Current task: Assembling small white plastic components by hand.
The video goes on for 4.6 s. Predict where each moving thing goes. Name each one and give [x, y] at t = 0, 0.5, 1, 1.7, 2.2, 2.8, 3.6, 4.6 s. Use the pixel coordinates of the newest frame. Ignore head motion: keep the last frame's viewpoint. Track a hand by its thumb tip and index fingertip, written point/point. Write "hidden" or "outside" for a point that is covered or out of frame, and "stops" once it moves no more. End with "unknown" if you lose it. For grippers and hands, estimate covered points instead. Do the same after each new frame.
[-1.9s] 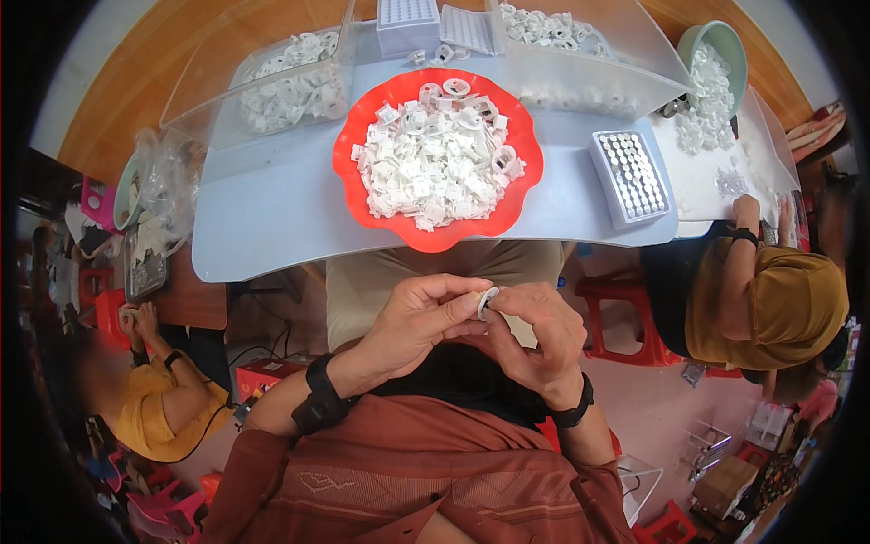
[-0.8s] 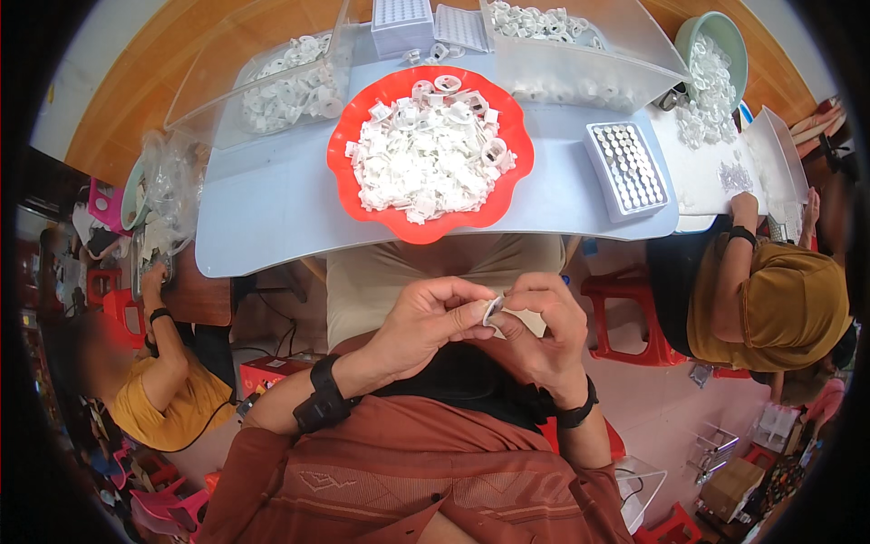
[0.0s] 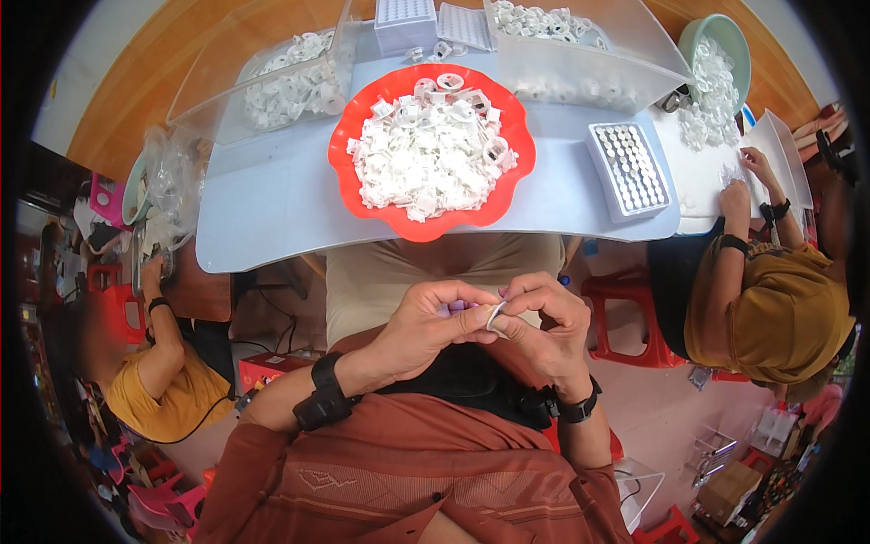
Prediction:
round white plastic housing: [493, 316] [491, 309] [479, 305] [467, 298] [455, 301] [437, 297] [429, 292] [430, 282]
small white plastic cover: hidden hidden hidden hidden hidden hidden [435, 169] [441, 277]
left hand: [485, 311]/[498, 302] [479, 304]/[496, 296] [466, 312]/[483, 296] [453, 304]/[470, 289] [435, 300]/[456, 283] [418, 295]/[441, 278] [410, 293]/[428, 275] [408, 279]/[430, 263]
right hand: [494, 322]/[507, 311] [492, 318]/[500, 305] [478, 321]/[488, 303] [465, 321]/[471, 309] [446, 205]/[445, 186] [430, 191]/[431, 181] [445, 177]/[443, 170] [447, 287]/[437, 271]

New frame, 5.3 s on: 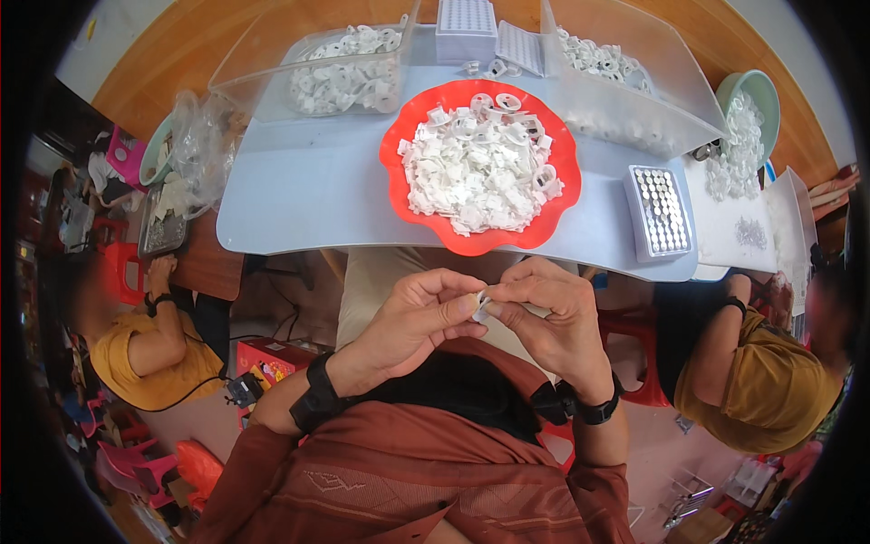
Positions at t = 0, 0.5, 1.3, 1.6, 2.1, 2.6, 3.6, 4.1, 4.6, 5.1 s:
round white plastic housing: [481, 305] [491, 312] [490, 295] [407, 154] hidden hidden hidden hidden hidden hidden
round white plastic housing: hidden hidden hidden hidden hidden hidden hidden hidden [520, 140] [520, 162]
left hand: [463, 299]/[481, 287] [476, 309]/[493, 298] [471, 295]/[489, 279] [399, 172]/[404, 148] [342, 81]/[333, 60] [381, 168]/[381, 151] [399, 182]/[403, 166] unknown
right hand: [494, 309]/[493, 294] [498, 308]/[503, 301] [518, 318]/[524, 280] [529, 307]/[534, 279] [538, 305]/[542, 282] [553, 280]/[556, 266] [541, 198]/[541, 181] [504, 149]/[499, 124] [509, 149]/[510, 141] [505, 176]/[509, 167]

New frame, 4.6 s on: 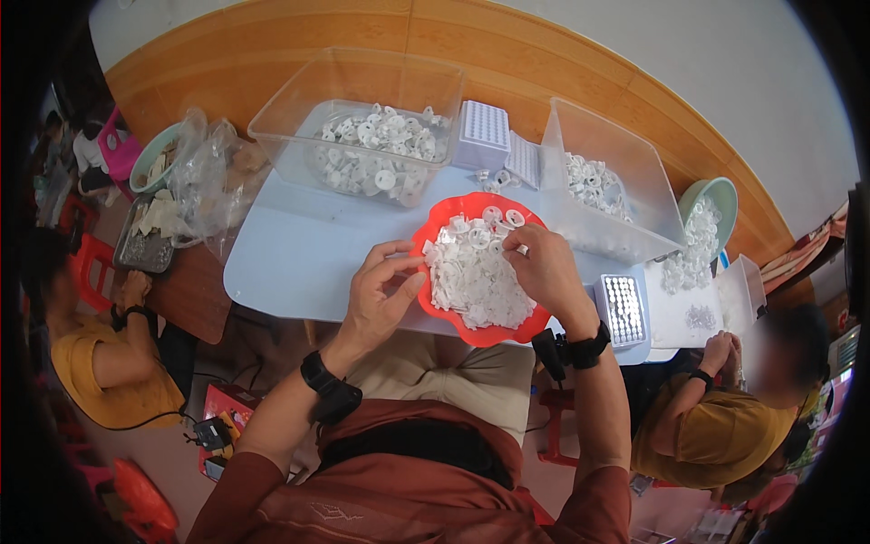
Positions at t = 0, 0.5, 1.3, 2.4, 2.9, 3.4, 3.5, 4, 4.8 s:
round white plastic housing: [519, 250] [525, 273] [481, 314] [477, 326] [483, 333] [494, 340] [493, 340] [499, 338] [495, 329]
left hand: [420, 279]/[422, 260] [416, 282]/[416, 259] [461, 321]/[465, 308] [461, 319]/[482, 310] [468, 326]/[484, 318] [479, 335]/[493, 325] [479, 336]/[494, 326] [484, 332]/[499, 324] [479, 316]/[494, 314]
right hand: [510, 257]/[511, 249] [511, 283]/[515, 276] [488, 328]/[487, 304] [490, 328]/[487, 313] [540, 325]/[542, 311] [622, 316]/[622, 309] [621, 315]/[621, 309] [625, 313]/[625, 312] [613, 333]/[617, 325]

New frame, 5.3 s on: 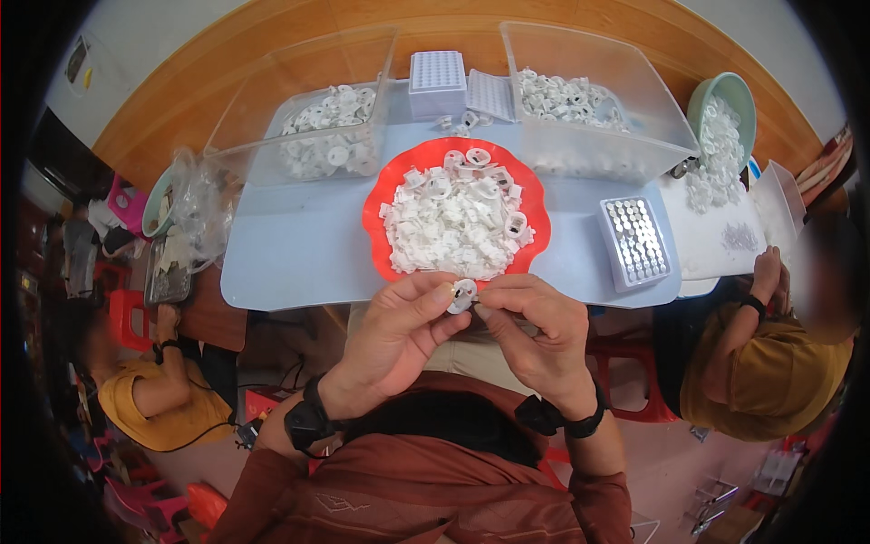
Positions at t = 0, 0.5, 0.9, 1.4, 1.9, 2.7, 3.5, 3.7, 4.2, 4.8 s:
round white plastic housing: [461, 295] [463, 294] [475, 311] [478, 323] [482, 325] [480, 322] [477, 319] [478, 318] stops
silver button battery: hidden hidden hidden hidden hidden [599, 275] [501, 313] [491, 315] [487, 323] [482, 321]
left hand: [437, 290]/[454, 278] [448, 301]/[459, 286] [460, 318]/[472, 300] stops
right hand: [486, 311]/[487, 299] [478, 311]/[479, 302] [478, 321]/[486, 309] [606, 274]/[609, 266] [644, 245]/[643, 238] [604, 280]/[605, 272] [508, 322]/[507, 307] [496, 325]/[495, 308] [491, 329]/[497, 320] [488, 331]/[494, 323]

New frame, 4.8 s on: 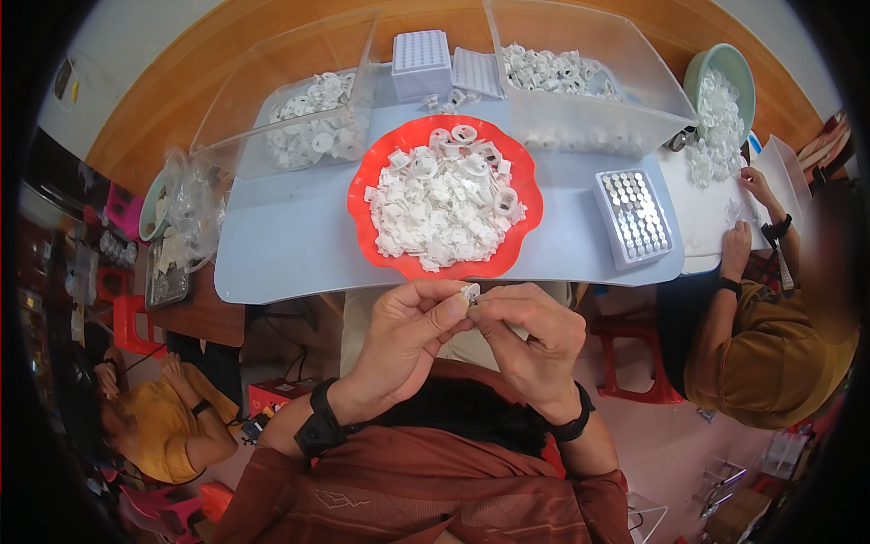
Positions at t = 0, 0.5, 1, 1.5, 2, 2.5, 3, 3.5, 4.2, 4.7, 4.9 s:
round white plastic housing: [470, 295] [474, 298] [500, 299] [497, 289] [492, 288] [507, 302] [503, 295] [503, 296] [507, 295] [484, 309] [489, 314]
left hand: [452, 303]/[463, 286] [461, 312]/[471, 291] [486, 315]/[495, 296] [484, 311]/[496, 294] [481, 308]/[495, 296] [492, 317]/[503, 300] [492, 313]/[504, 302] [494, 312]/[504, 298] [498, 315]/[507, 300] [477, 326]/[486, 304] [479, 330]/[488, 308]
right hand: [481, 315]/[485, 306] [483, 318]/[483, 308] [505, 314]/[511, 313] [507, 300]/[512, 294] [500, 300]/[511, 292] [499, 314]/[518, 300] [506, 308]/[512, 300] [505, 309]/[506, 304] [514, 307]/[518, 302] [492, 319]/[494, 313] [496, 322]/[502, 316]

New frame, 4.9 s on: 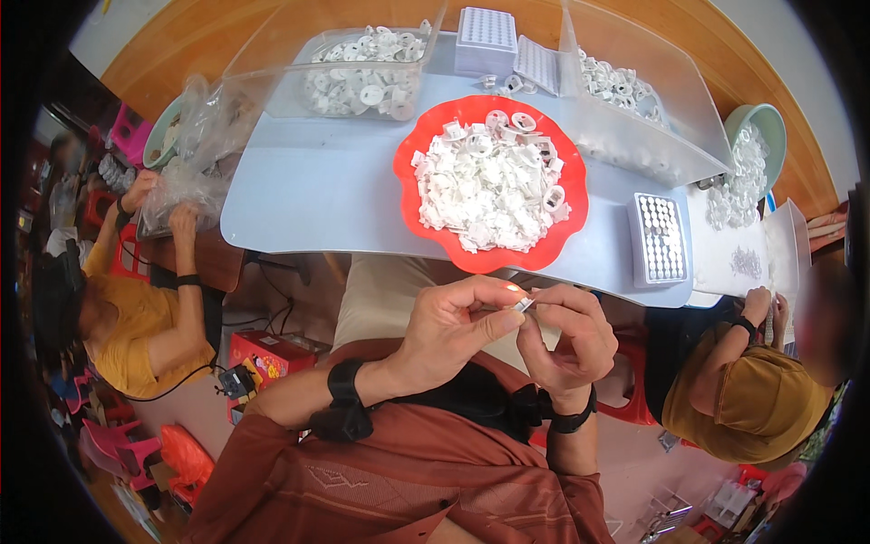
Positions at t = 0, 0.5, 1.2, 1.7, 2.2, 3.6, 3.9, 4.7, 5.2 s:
round white plastic housing: [522, 305] [518, 317] [516, 314] [513, 308] [478, 296] [455, 276] [449, 277] [440, 268] [449, 270]
small white plastic cover: hidden hidden hidden hidden hidden hidden [505, 203] [494, 232] [464, 270]
left hand: [509, 318]/[521, 298] [510, 332]/[520, 308] [513, 333]/[517, 309] [502, 323]/[511, 301] [463, 301]/[480, 282] [439, 286]/[452, 268] [430, 282]/[444, 264] [418, 265]/[435, 251] [423, 266]/[442, 254]
right hand: [526, 314]/[539, 309] [521, 326]/[538, 321] [522, 325]/[540, 326] [515, 323]/[529, 329] [514, 233]/[517, 211] [511, 191]/[502, 180] [512, 213]/[505, 199] [496, 241]/[494, 220] [470, 279]/[465, 257]

